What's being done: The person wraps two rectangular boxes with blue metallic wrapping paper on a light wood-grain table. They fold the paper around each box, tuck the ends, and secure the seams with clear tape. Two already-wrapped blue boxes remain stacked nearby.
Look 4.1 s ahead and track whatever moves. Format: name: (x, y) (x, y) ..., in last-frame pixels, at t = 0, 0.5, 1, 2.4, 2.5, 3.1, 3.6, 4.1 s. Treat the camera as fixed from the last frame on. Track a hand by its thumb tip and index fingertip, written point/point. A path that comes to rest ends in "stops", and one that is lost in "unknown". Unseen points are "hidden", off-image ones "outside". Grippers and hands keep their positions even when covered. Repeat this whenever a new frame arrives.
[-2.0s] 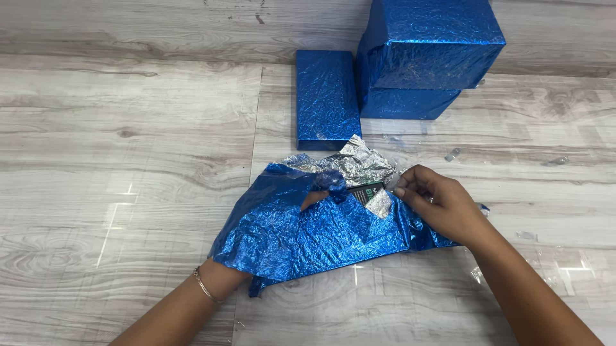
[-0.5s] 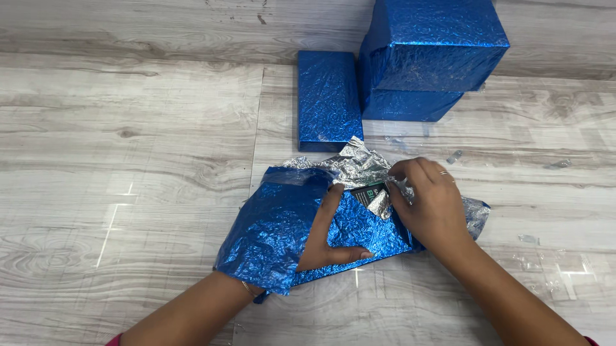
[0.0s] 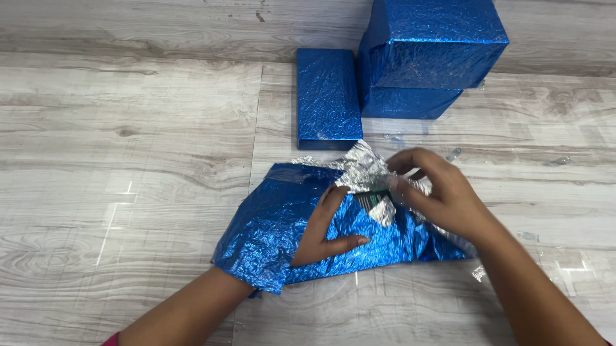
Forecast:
box partly wrapped in blue foil paper: (332, 229) (331, 247) stops
left hand: (363, 245)/(342, 186) (357, 270)/(344, 193) (379, 281)/(341, 194) (377, 279)/(367, 210) (382, 280)/(371, 207) (383, 279)/(371, 208) (379, 287)/(371, 206) (382, 284)/(369, 209)
right hand: (391, 184)/(390, 167) (401, 260)/(383, 243) (381, 225)/(382, 218) (405, 226)/(411, 226) (408, 227)/(413, 225) (437, 273)/(435, 260) (375, 265)/(375, 262) (364, 247)/(371, 234)

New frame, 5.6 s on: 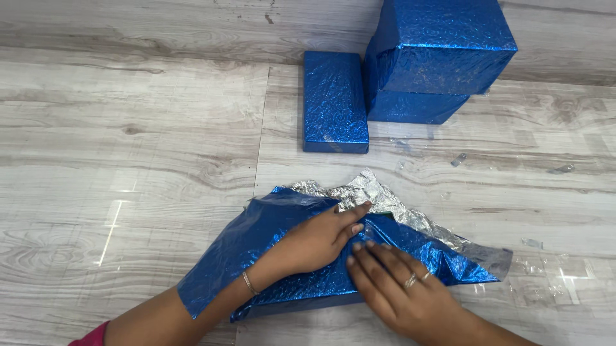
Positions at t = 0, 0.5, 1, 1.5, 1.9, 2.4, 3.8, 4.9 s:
box partly wrapped in blue foil paper: (327, 261) (320, 268) (317, 271) (311, 257) (312, 243) (306, 227) (302, 208) (288, 228)
left hand: (360, 226)/(373, 204) (340, 219)/(335, 218) (334, 226)/(325, 231) (314, 230)/(315, 209) (265, 235)/(259, 208) (255, 187)/(253, 198) (247, 194)/(262, 181) (319, 282)/(308, 221)
right hand: (366, 284)/(355, 259) (381, 298)/(352, 241) (380, 299)/(348, 239) (372, 263)/(345, 233) (364, 248)/(341, 225) (346, 236)/(338, 211) (370, 211)/(371, 197) (340, 296)/(331, 286)

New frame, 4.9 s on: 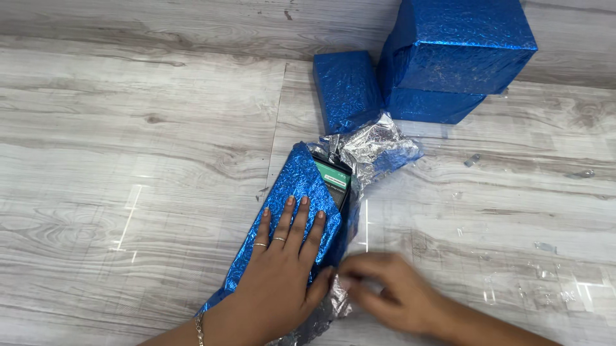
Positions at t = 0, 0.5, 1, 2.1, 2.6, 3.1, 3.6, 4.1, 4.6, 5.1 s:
box partly wrapped in blue foil paper: (298, 221) (297, 218) (353, 208) (354, 208) (354, 206) (355, 204) (355, 208) (352, 216) (373, 219) (377, 217)
left hand: (328, 274)/(318, 214) (303, 269)/(329, 220) (323, 256)/(350, 232) (303, 214)/(304, 206) (316, 203)/(299, 192) (356, 270)/(355, 232) (355, 270)/(359, 231) (344, 284)/(347, 230) (376, 291)/(371, 231) (382, 290)/(379, 234)
right hand: (348, 288)/(339, 278) (366, 262)/(362, 255) (376, 265)/(374, 250) (372, 242)/(380, 236) (364, 228)/(368, 217) (366, 227)/(373, 217) (445, 220)/(453, 208) (400, 238)/(399, 221) (581, 143)/(577, 138) (523, 164)/(522, 155)

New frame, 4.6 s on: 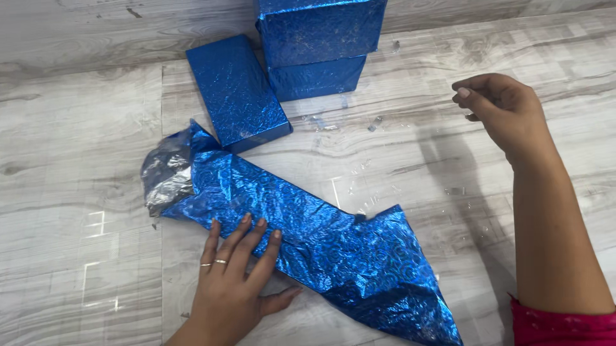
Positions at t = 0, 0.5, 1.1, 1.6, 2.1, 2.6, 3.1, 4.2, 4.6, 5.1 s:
piece of clear tape: hidden hidden (369, 170) (362, 168) (359, 174) (326, 194) (289, 231) (296, 220) (297, 225) (297, 225)
left hand: (297, 292)/(275, 233) (302, 289)/(284, 235) (299, 286)/(283, 234) (300, 286)/(283, 233) (298, 294)/(292, 237) (297, 298)/(297, 239) stops
right hand: (462, 92)/(459, 87) (422, 122)/(421, 113) (369, 167)/(374, 164) (369, 165)/(370, 157) (371, 167)/(371, 156) (350, 187)/(346, 160) (300, 228)/(296, 199) (309, 203)/(312, 181) (347, 147)/(365, 112) (301, 216)/(306, 167)

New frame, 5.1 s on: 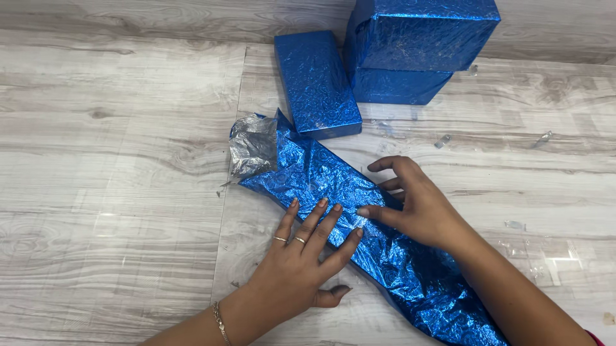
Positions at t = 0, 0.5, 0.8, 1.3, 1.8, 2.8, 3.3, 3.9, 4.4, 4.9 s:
box partly wrapped in blue foil paper: (348, 207) (354, 211) (355, 214) (355, 216) (352, 215) (264, 161) (238, 156) (232, 155) (227, 157) (228, 159)
left hand: (349, 295)/(358, 234) (336, 269)/(328, 224) (339, 272)/(334, 225) (341, 262)/(330, 214) (335, 251)/(308, 192) (114, 115)/(82, 99) (243, 184)/(246, 155) (266, 198)/(272, 169) (265, 196)/(274, 175) (262, 192)/(273, 174)
right hand: (362, 213)/(374, 167) (386, 168)/(383, 146) (311, 174)/(311, 158) (310, 177)/(317, 155) (315, 168)/(330, 137) (234, 198)/(255, 104) (312, 176)/(316, 161) (316, 195)/(312, 193) (301, 209)/(307, 202) (310, 235)/(330, 203)

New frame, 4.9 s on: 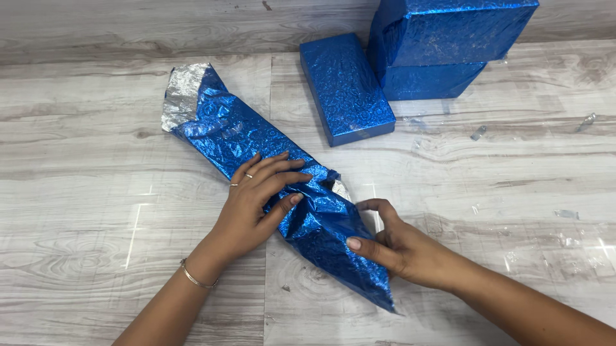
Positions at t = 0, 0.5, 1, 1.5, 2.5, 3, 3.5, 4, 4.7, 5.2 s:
box partly wrapped in blue foil paper: (265, 168) (269, 168) (267, 167) (266, 166) (275, 164) (305, 166) (372, 144) (378, 163) stops
left hand: (301, 199)/(310, 180) (304, 202)/(310, 189) (304, 202)/(310, 185) (306, 205)/(311, 186) (317, 213)/(331, 133) (351, 174)/(331, 138) (370, 90)/(356, 80) (350, 160)/(351, 105) (343, 132)/(334, 91) (345, 135)/(368, 98)
right hand: (351, 240)/(366, 206) (357, 232)/(351, 221) (324, 246)/(329, 202) (330, 214)/(337, 209) (341, 193)/(337, 183) (448, 107)/(446, 89) (414, 107)/(405, 81) (405, 106)/(409, 88) (381, 152)/(388, 100) (376, 164)/(395, 97)

